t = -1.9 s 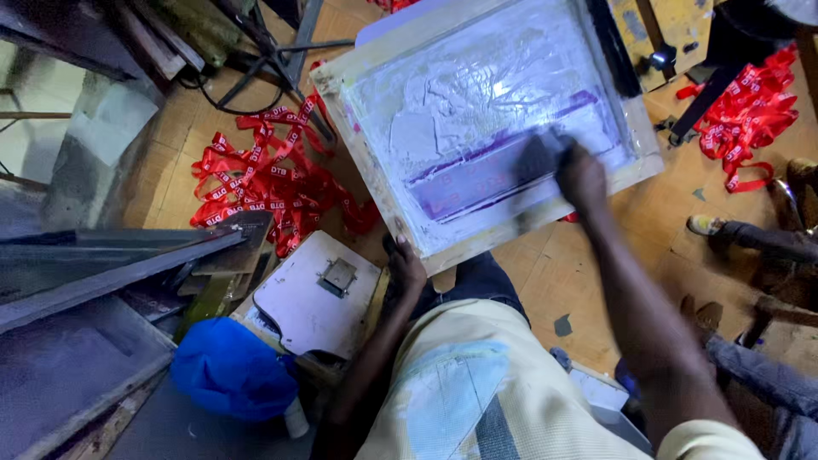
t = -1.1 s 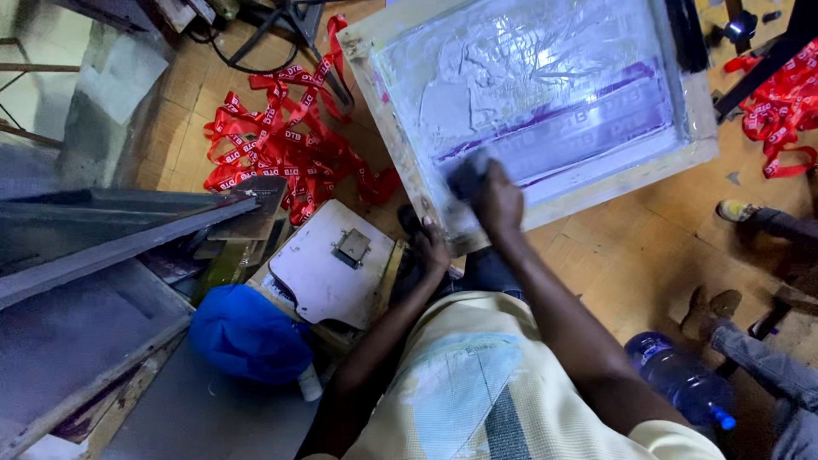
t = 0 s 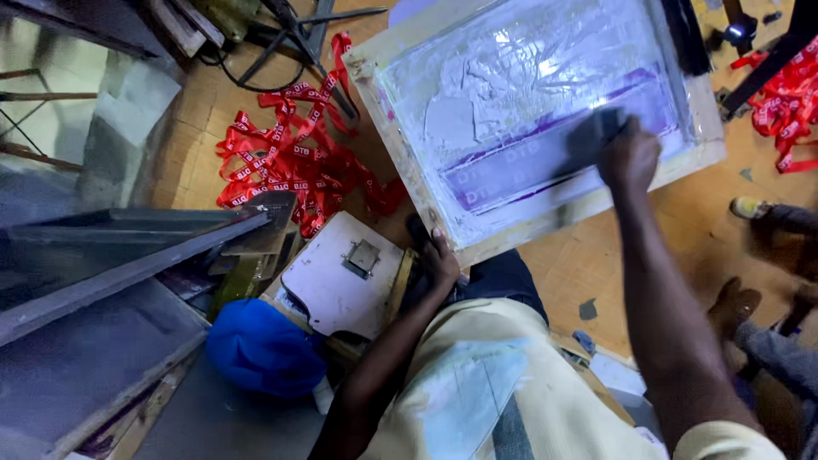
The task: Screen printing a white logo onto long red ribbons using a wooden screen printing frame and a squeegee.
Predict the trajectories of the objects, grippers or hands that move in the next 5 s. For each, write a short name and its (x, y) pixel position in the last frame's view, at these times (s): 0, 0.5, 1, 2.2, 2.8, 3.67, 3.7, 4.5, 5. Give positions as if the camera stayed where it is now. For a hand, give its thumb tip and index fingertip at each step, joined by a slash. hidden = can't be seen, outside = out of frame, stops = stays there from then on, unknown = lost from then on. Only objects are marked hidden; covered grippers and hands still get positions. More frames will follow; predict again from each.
wooden screen printing frame: (530, 100) (530, 100) (529, 103) (587, 113) (735, 97) (672, 87) (666, 83) (668, 96) (668, 96)
small dark squeegee: (598, 134) (455, 194) (597, 132) (791, 7) hidden hidden hidden hidden hidden
long red ribbon: hidden hidden hidden hidden hidden (555, 171) (556, 171) (581, 160) (629, 160)
left hand: (443, 238)/(433, 229) (430, 227)/(440, 230) (439, 231)/(437, 233) (463, 266)/(473, 290) (446, 234)/(455, 250) (462, 225)/(466, 219) (463, 224)/(466, 220) (466, 223)/(466, 216) (475, 211)/(474, 206)
right hand: (609, 142)/(625, 130) (463, 205)/(470, 187) (583, 138)/(595, 125) (612, 258)/(623, 243) (722, 198)/(722, 201) (789, 125)/(806, 135) (792, 124)/(808, 134) (738, 90)/(748, 99) (811, 128)/outside

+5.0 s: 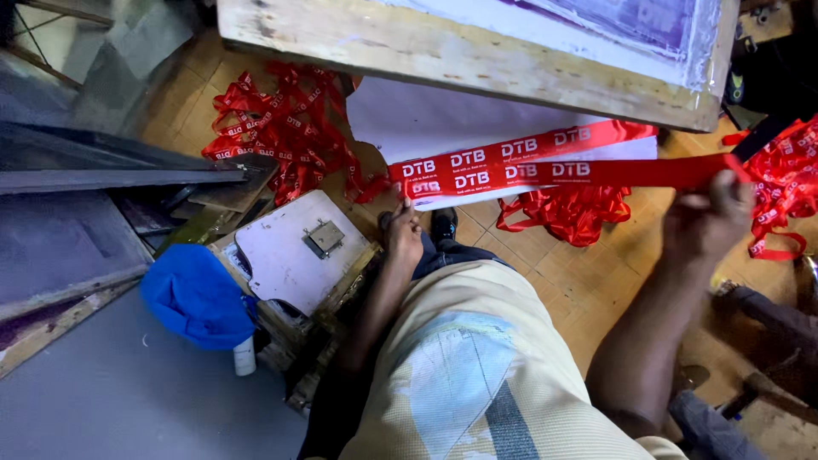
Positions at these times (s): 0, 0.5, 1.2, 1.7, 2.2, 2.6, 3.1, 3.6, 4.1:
long red ribbon: (550, 174) (498, 220) (457, 213) (446, 213) (443, 209) (444, 212) (452, 211) (446, 204) (477, 195)
left hand: (409, 198)/(411, 195) (293, 221)/(298, 216) (247, 242)/(245, 247) (229, 246)/(228, 239) (236, 237)/(239, 244) (236, 238)/(240, 244) (241, 239)/(247, 241) (245, 237)/(247, 239) (336, 215)/(336, 210)
right hand: (710, 172)/(723, 195) (697, 176)/(702, 189) (658, 156)/(661, 157) (649, 157)/(661, 174) (649, 158)/(659, 172) (648, 156)/(665, 168) (651, 156)/(658, 173) (650, 155)/(666, 171) (634, 159)/(650, 170)

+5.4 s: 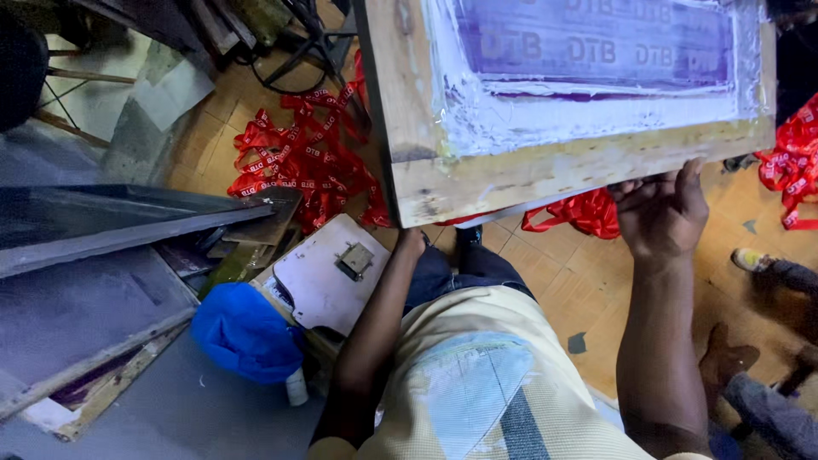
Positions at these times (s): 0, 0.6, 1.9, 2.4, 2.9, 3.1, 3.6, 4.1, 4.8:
wooden screen printing frame: (569, 79) (546, 46) (579, 7) stops
long red ribbon: hidden (504, 175) (545, 158) (555, 155) (558, 163) (537, 171) (486, 187) (470, 190) (479, 188)
left hand: (405, 212)/(403, 207) (403, 197)/(417, 207) (433, 204)/(438, 204) (439, 217)/(444, 215) (358, 223)/(355, 216) (314, 234)/(316, 229) (276, 255)/(280, 255) (261, 259)/(267, 262) (272, 261)/(277, 263)
right hand: (696, 163)/(664, 140) (662, 139)/(635, 140) (693, 102)/(661, 120) (710, 107)/(715, 108) (768, 121)/(765, 118) (772, 112)/(763, 109) (683, 120)/(687, 118) (671, 121)/(680, 128) (676, 121)/(689, 132)

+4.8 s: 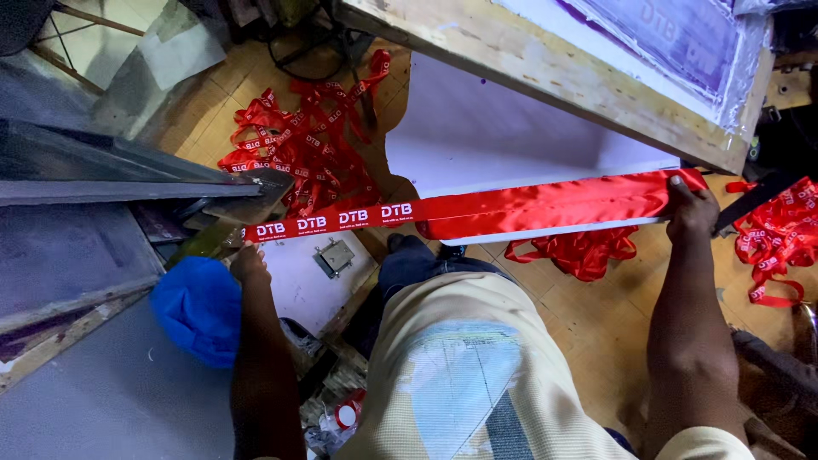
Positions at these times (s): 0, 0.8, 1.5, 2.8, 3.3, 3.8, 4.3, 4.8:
wooden screen printing frame: (588, 51) (588, 51) (588, 51) (522, 113) (505, 126) (505, 122) (499, 127) (495, 129)
small dark squeegee: hidden outside outside (703, 81) (626, 115) (561, 179) (636, 170) (426, 188)
long red ribbon: (550, 217) (576, 211) (547, 214) hidden hidden hidden hidden hidden
long red ribbon: (473, 204) (495, 202) (543, 193) hidden hidden hidden hidden hidden
left hand: (249, 240)/(254, 244) (424, 215)/(414, 201) (409, 232)/(408, 222) (386, 251)/(367, 243) (389, 228)/(385, 237) (387, 217)/(390, 229) (388, 221)/(382, 215) (389, 221)/(392, 231)
right hand: (670, 175)/(681, 188) (502, 217)/(506, 215) (575, 196)/(585, 187) (709, 80)/(750, 79) (621, 119)/(634, 108) (563, 190)/(583, 169) (634, 173)/(643, 180) (439, 213)/(448, 192)

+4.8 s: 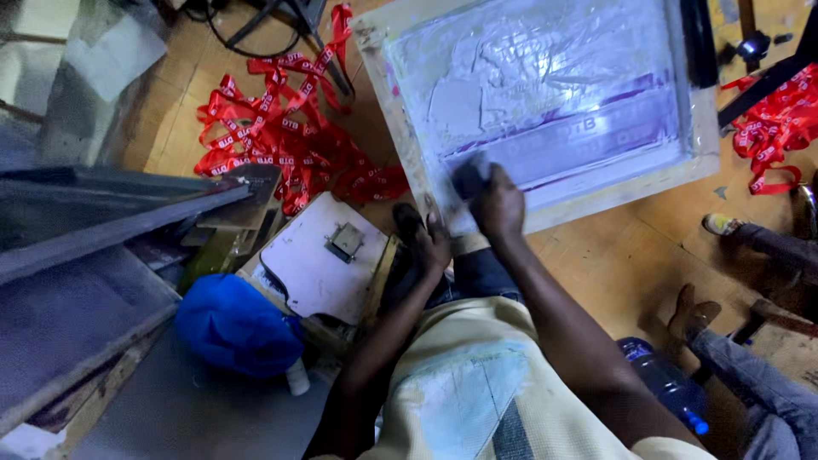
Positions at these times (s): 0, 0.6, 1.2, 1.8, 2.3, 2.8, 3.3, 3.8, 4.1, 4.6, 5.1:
wooden screen printing frame: (537, 96) (526, 104) (532, 96) (540, 91) (531, 97) (536, 99) (550, 101) (614, 95) (656, 93) (701, 80) (710, 101)
small dark squeegee: (472, 176) (671, 115) (571, 146) (414, 201) (643, 132) (705, 38) outside outside outside outside hidden
left hand: (431, 215)/(432, 222) (429, 212)/(432, 220) (429, 216)/(432, 220) (447, 228)/(441, 213) (434, 220)/(434, 219) (433, 223)/(428, 230) (439, 240)/(433, 237) (456, 245)/(450, 289) (451, 211)/(456, 231) (463, 216)/(469, 222) (471, 221)/(470, 215)
right hand: (483, 196)/(489, 172) (668, 114)/(687, 103) (584, 159)/(595, 152) (440, 203)/(445, 191) (647, 129)/(661, 112) (682, 33)/(710, 13) (630, 132)/(641, 117) (617, 250)/(633, 231) (722, 225)/(722, 215) (754, 218)/(787, 191) (804, 181)/(803, 188)

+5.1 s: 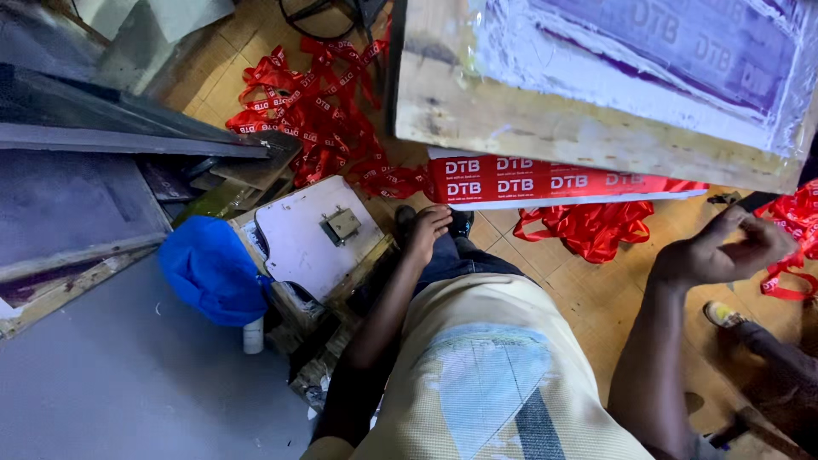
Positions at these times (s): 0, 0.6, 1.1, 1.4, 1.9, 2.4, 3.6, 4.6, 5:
long red ribbon: (550, 187) (569, 183) (570, 197) (580, 201) (605, 221) (532, 205) (487, 208) (490, 201) (484, 200)
left hand: (443, 210)/(446, 206) (435, 205)/(444, 201) (441, 213)/(447, 209) (440, 214)/(446, 213) (453, 214)/(458, 208) (316, 213)/(310, 208) (264, 220)/(267, 225) (273, 221)/(270, 221) (274, 217)/(273, 215)
right hand: (742, 213)/(743, 223) (694, 184)/(678, 204) (716, 189)/(713, 192) (737, 193)/(740, 214) (784, 251)/(777, 256) (729, 200)/(739, 209) (688, 190)/(694, 202) stops

